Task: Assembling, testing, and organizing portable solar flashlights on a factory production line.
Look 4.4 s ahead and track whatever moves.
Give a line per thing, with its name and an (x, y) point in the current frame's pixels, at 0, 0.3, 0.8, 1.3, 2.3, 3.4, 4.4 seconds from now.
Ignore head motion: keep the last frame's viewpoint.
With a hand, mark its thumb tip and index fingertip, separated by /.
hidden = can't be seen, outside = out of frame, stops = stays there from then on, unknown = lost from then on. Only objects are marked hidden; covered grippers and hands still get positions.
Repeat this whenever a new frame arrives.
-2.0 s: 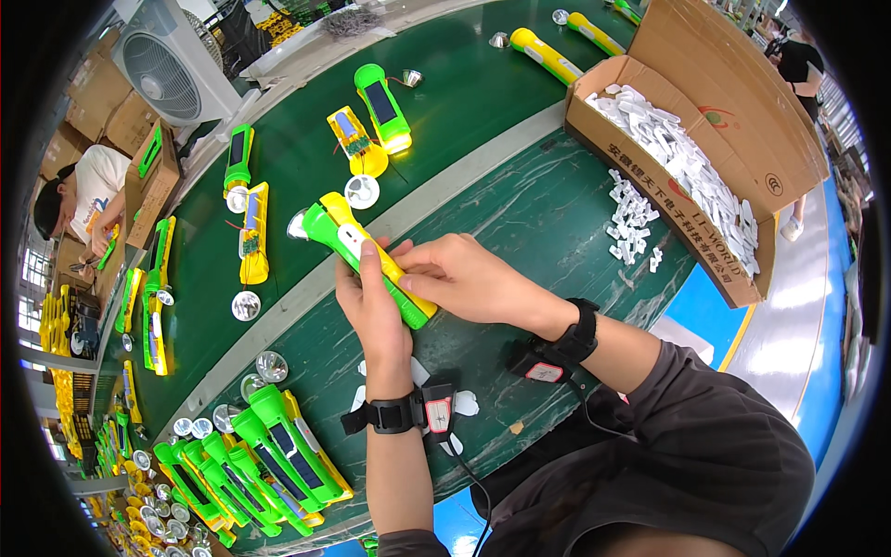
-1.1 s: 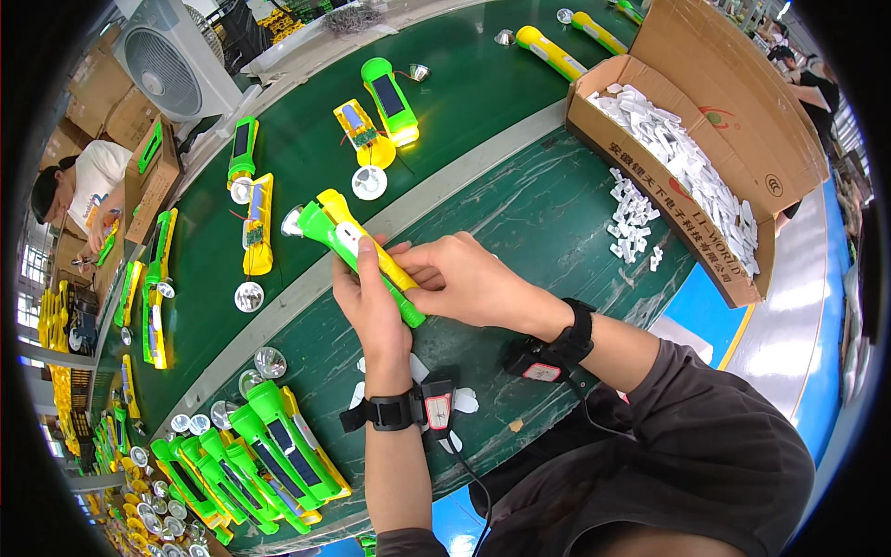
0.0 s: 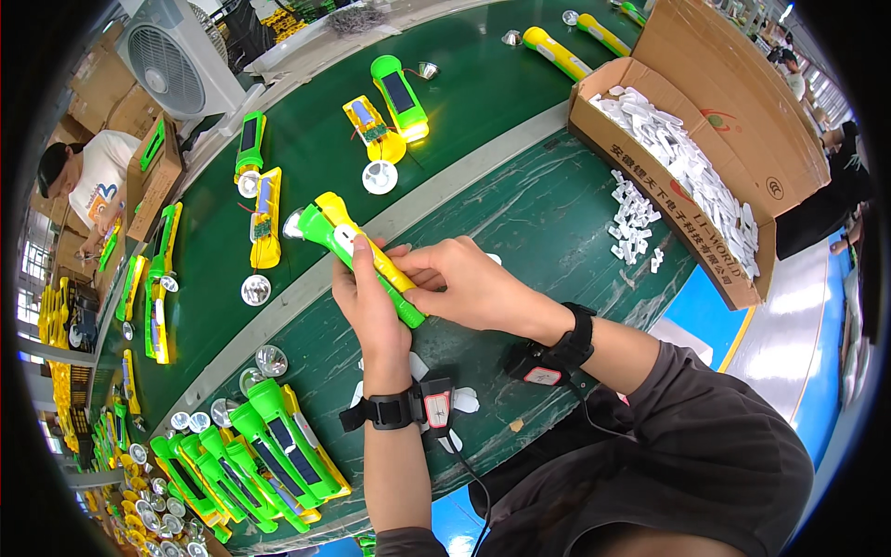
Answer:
green and yellow solar flashlight: (362, 260) (361, 260) (362, 261) (360, 262) (377, 237) (375, 247) (364, 239)
left hand: (355, 239)/(368, 236) (353, 240)/(367, 238) (353, 241)/(364, 239) (353, 239)/(366, 238) (348, 243)/(375, 215) (346, 246)/(373, 224) (327, 253)/(351, 226)
right hand: (411, 292)/(401, 281) (415, 301)/(409, 288) (404, 282)/(392, 272) (413, 302)/(394, 284) (416, 294)/(410, 239) (408, 307)/(429, 263) (416, 270)/(404, 226)

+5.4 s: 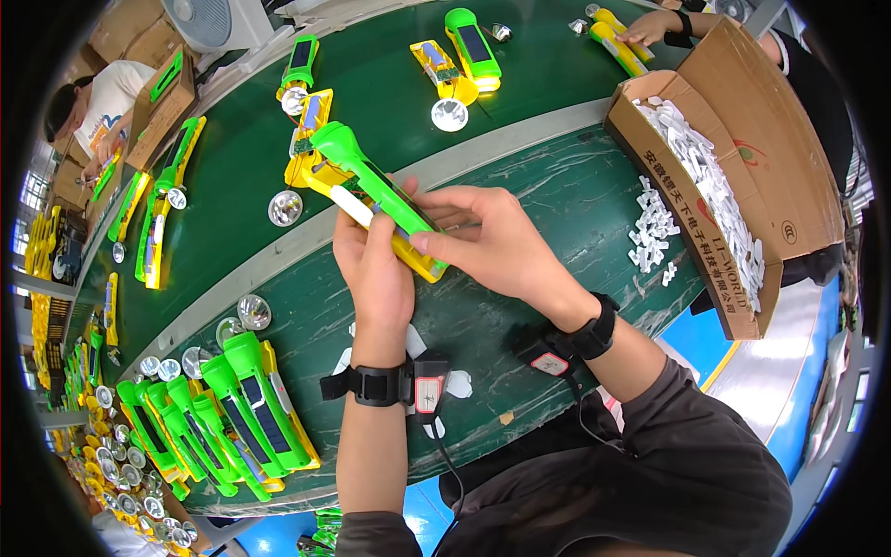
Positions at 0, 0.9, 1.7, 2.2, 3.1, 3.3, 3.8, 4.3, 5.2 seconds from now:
green and yellow solar flashlight: (376, 201) (373, 216) (377, 232) (381, 257) (372, 181) (352, 197) (354, 221) (352, 230) (363, 224)
left hand: (383, 204)/(376, 175) (354, 198)/(371, 181) (288, 220)/(352, 185) (285, 220)/(335, 203) (354, 213)/(378, 180) (386, 211)/(353, 187) (327, 214)/(355, 198) (331, 209)/(368, 199) (324, 215)/(360, 188)
right hand: (419, 238)/(415, 203) (420, 252)/(419, 218) (420, 307)/(429, 273) (428, 330)/(431, 296) (420, 230)/(393, 228) (411, 248)/(398, 237) (409, 271)/(396, 254) (410, 283)/(396, 265) (402, 278)/(391, 251)

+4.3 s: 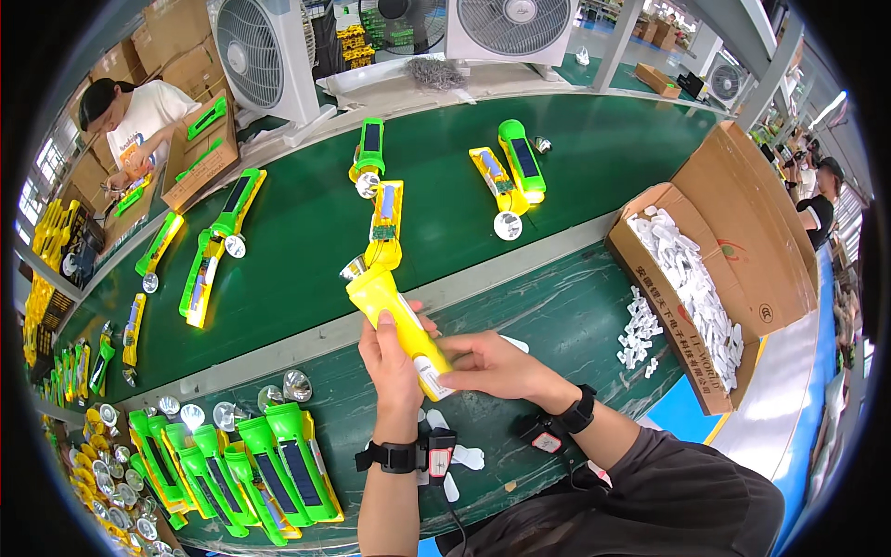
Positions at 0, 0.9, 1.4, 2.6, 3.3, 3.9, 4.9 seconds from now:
green and yellow solar flashlight: (401, 334) (414, 331) (461, 171) (483, 175) stops
green and yellow solar flashlight: (522, 160) (522, 160) (522, 160) (512, 173) (567, 196) (563, 196) (468, 231)
yellow flashlight half with battery: (386, 224) (386, 224) (386, 224) (387, 215) (486, 185) (247, 310) (184, 469)
yellow flashlight half with battery: (497, 181) (497, 181) (497, 181) (497, 181) (514, 179) (255, 284) (166, 458)
left hand: (379, 311)/(407, 303) (373, 316)/(401, 294) (370, 306)/(412, 287) (397, 247)/(356, 211) (513, 198)/(496, 179) (250, 361)/(207, 315) (299, 325)/(268, 298)
right hand: (441, 378)/(427, 362) (439, 376)/(426, 351) (456, 223)/(465, 158) (488, 193)/(505, 192) (546, 195)/(551, 198) (547, 191)/(545, 192) (454, 268)/(445, 241)

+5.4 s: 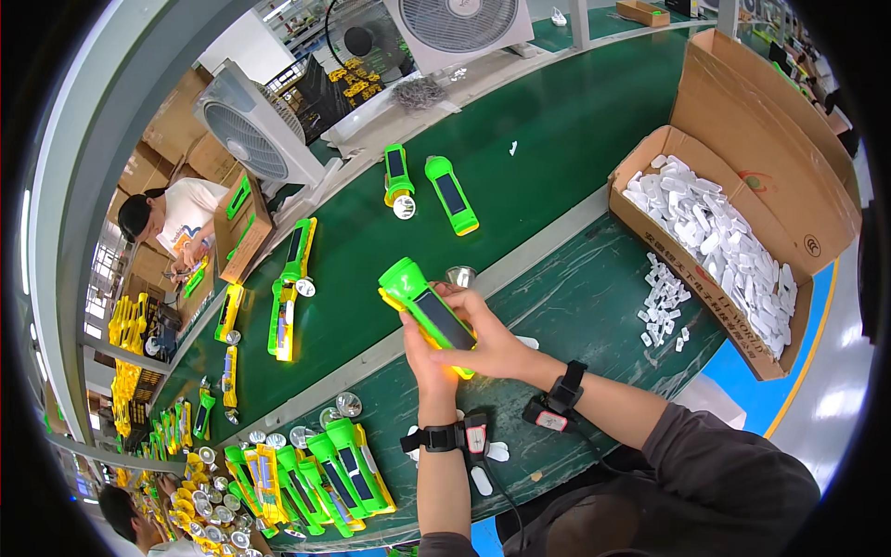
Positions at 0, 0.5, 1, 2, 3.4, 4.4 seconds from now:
green and yellow solar flashlight: (433, 316) (419, 339) (462, 352) (419, 319) (423, 323) (399, 328)
white oval plastic cover: (526, 343) (526, 343) (526, 343) hidden (500, 314) (394, 340)
left hand: (402, 312)/(432, 287) (385, 333)/(424, 307) (433, 327)/(484, 332) (393, 329)/(408, 300) (444, 317)/(419, 303) (425, 321)/(403, 310)
right hand: (438, 356)/(442, 302) (452, 315)/(461, 264) (485, 270)/(485, 251) (451, 329)/(446, 310) (503, 319)/(504, 314) (406, 341)/(401, 330)

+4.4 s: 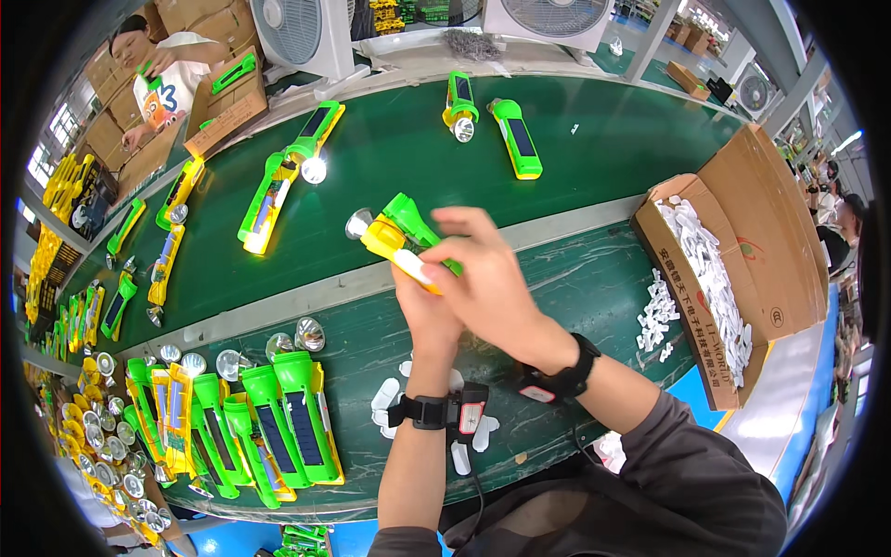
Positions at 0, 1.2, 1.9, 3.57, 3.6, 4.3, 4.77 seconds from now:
green and yellow solar flashlight: (419, 253) (503, 292) (480, 260) (471, 266) (470, 268) (489, 264) (494, 252)
white oval plastic cover: (411, 265) (474, 285) (445, 238) hidden hidden hidden hidden
left hand: (447, 256)/(421, 236) (501, 289)/(508, 272) (450, 260)/(456, 242) (489, 282)/(458, 241) (488, 282)/(457, 241) (489, 289)/(456, 246) (460, 278)/(440, 245)
right hand: (433, 269)/(432, 254) (493, 224)/(472, 246) (636, 355)/(646, 336) (459, 241)/(456, 222) (458, 242)/(455, 224) (458, 247)/(446, 235) (492, 226)/(466, 218)

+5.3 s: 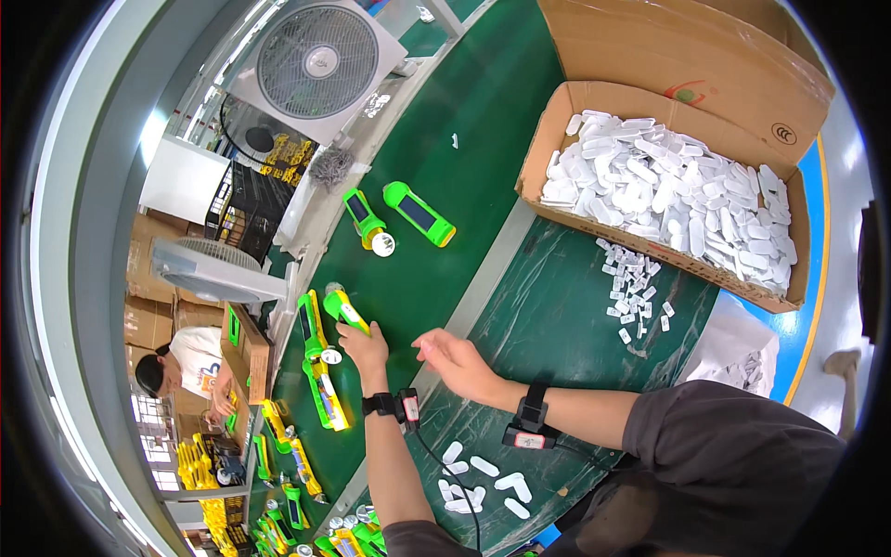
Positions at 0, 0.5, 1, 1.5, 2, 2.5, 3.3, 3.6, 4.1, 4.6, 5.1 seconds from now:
green and yellow solar flashlight: (363, 217) (358, 213) (348, 259) (401, 398) (386, 400) (389, 411) (381, 403) (376, 415) (399, 410) (398, 409) (406, 394)
small white plastic switch piece: (454, 141) (454, 141) (454, 141) (454, 141) (454, 141) (454, 141) (454, 141) (454, 141) (455, 101) (453, 123) hidden
left hand: (375, 322)/(338, 322) (383, 216)/(352, 223) (359, 295)/(341, 288) (387, 419)/(383, 385) (376, 423)/(369, 404) (374, 419)/(387, 391) (383, 417)/(381, 391) (382, 425)/(380, 401) (405, 414)/(400, 398) (412, 412)/(403, 398) (422, 391)/(411, 385)
right hand: (423, 344)/(419, 349) (422, 356)/(420, 359) (436, 323)/(429, 316) (421, 346)/(409, 373) (417, 375)/(405, 379) (431, 421)/(411, 388) (423, 394)/(420, 383) (422, 423)/(416, 400) (465, 109)/(463, 106) (472, 123)/(470, 123) unknown

